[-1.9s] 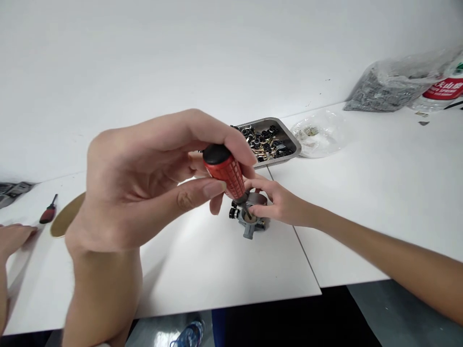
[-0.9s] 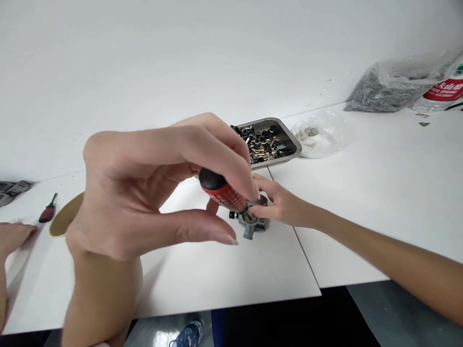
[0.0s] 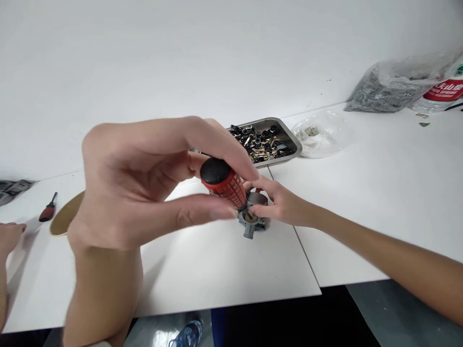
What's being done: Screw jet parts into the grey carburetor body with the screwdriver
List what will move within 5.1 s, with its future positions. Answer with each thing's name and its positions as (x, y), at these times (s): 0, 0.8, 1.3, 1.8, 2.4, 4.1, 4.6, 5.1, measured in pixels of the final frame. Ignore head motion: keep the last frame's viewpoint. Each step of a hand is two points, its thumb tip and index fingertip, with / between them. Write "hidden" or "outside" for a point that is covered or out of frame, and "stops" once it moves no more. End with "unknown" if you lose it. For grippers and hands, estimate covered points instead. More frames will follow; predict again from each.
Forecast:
red and black screwdriver: hidden (227, 191) (227, 182) (226, 172) (226, 183) hidden hidden hidden

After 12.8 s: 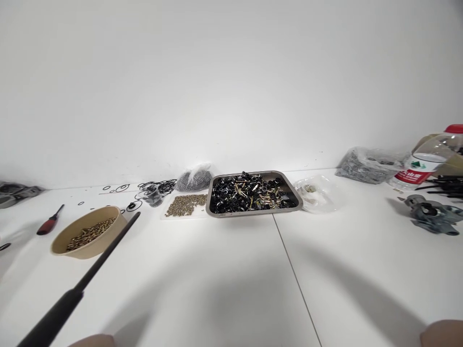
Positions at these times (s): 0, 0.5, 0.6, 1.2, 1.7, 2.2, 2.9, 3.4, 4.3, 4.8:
red and black screwdriver: hidden (77, 295) (90, 294) hidden (253, 231) (236, 235) stops

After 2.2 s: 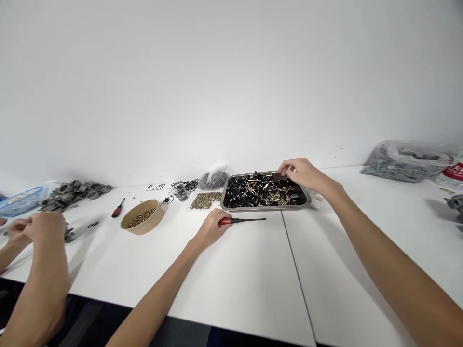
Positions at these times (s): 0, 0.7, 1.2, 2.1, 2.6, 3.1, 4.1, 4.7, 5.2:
left hand: (231, 223)/(232, 219) (229, 217)/(231, 214) (232, 210)/(236, 209) (231, 209)/(235, 209) (232, 208)/(236, 208) (242, 214)/(237, 208) (232, 202)/(232, 199) stops
right hand: (289, 173)/(278, 174) (272, 194)/(265, 185) (271, 194)/(265, 186) (271, 190)/(263, 187) (260, 191)/(252, 186) (244, 212)/(231, 208) (243, 210)/(236, 200) (241, 210)/(236, 202) (242, 207)/(240, 202)

